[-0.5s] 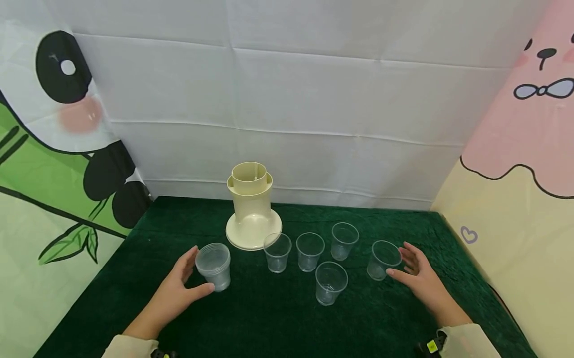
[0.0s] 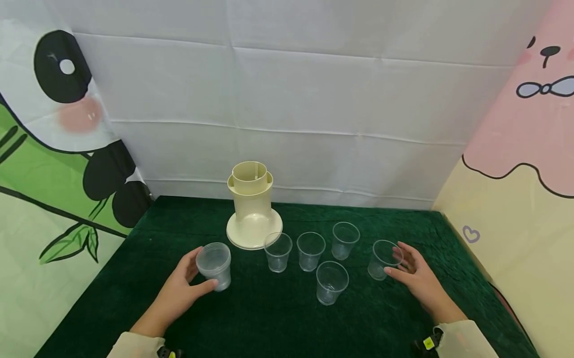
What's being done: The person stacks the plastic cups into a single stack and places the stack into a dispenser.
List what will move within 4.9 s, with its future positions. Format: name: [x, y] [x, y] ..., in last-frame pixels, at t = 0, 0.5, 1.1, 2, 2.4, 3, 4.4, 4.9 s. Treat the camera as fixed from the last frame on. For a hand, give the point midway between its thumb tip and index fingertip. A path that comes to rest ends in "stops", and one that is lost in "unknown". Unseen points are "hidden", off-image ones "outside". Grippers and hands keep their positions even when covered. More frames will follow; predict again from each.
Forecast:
clear plastic cup: [384, 260] [384, 260] [384, 259] [388, 260] [390, 260] [385, 248] [315, 235] [282, 241]
right hand: [383, 252] [379, 251] [378, 251] [382, 252] [385, 253] [379, 241] [310, 229] [277, 235]

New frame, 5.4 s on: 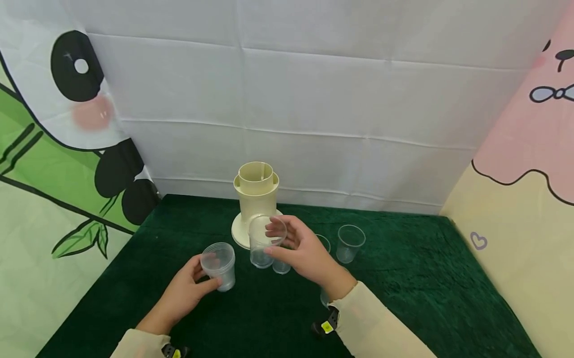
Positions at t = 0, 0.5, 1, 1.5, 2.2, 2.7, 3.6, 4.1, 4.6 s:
clear plastic cup: [266, 240] [244, 241] [229, 239] [219, 240] [216, 248] [218, 256] [218, 262] stops
right hand: [261, 232] [240, 232] [225, 231] [215, 232] [210, 239] [213, 246] [217, 253] [223, 250] [232, 253]

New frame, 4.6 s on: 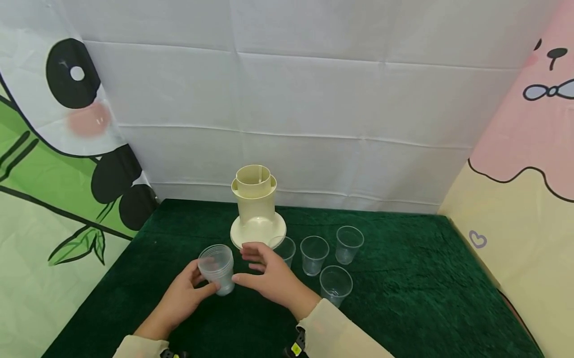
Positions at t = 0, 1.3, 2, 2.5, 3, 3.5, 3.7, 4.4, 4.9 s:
clear plastic cup: [335, 286] [335, 286] [335, 286] [335, 286] [334, 289] [334, 288] [335, 288] [335, 289] [324, 283]
right hand: [231, 256] [320, 248] [332, 261] [331, 271] [329, 276] [328, 280] [328, 279] [328, 279] [316, 272]

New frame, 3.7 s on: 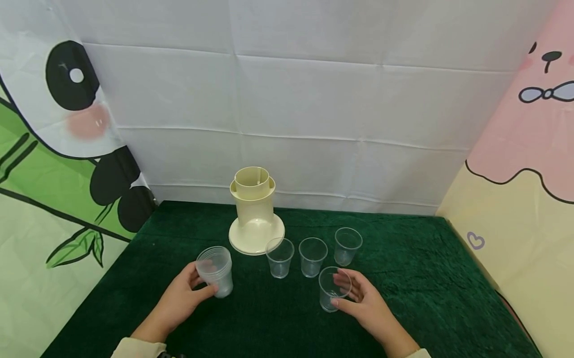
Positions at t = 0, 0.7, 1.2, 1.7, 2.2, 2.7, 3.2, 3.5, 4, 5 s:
clear plastic cup: [334, 289] [333, 290] [322, 284] [296, 270] [274, 265] [252, 264] [236, 257] [226, 253] [218, 248] [214, 250]
right hand: [327, 280] [327, 280] [315, 273] [290, 263] [269, 257] [247, 254] [230, 247] [221, 242] [212, 238] [208, 240]

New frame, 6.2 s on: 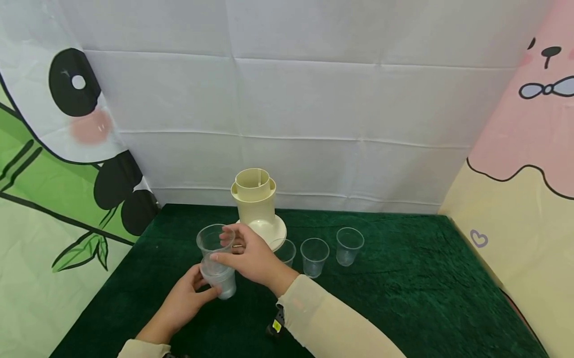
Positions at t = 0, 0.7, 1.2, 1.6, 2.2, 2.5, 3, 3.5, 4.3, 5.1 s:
clear plastic cup: [217, 250] [218, 258] [218, 266] stops
right hand: [212, 240] [213, 249] [214, 254] [216, 255] [224, 252] [234, 252] [263, 249] [308, 245] [349, 237] [351, 235]

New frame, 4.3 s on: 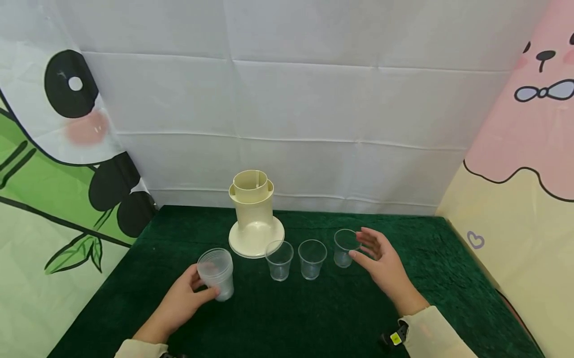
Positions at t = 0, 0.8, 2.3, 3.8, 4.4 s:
clear plastic cup: [345, 248] [345, 248] [349, 245] [339, 233] [305, 244]
right hand: [347, 238] [349, 237] [340, 238] [328, 225] [295, 236]

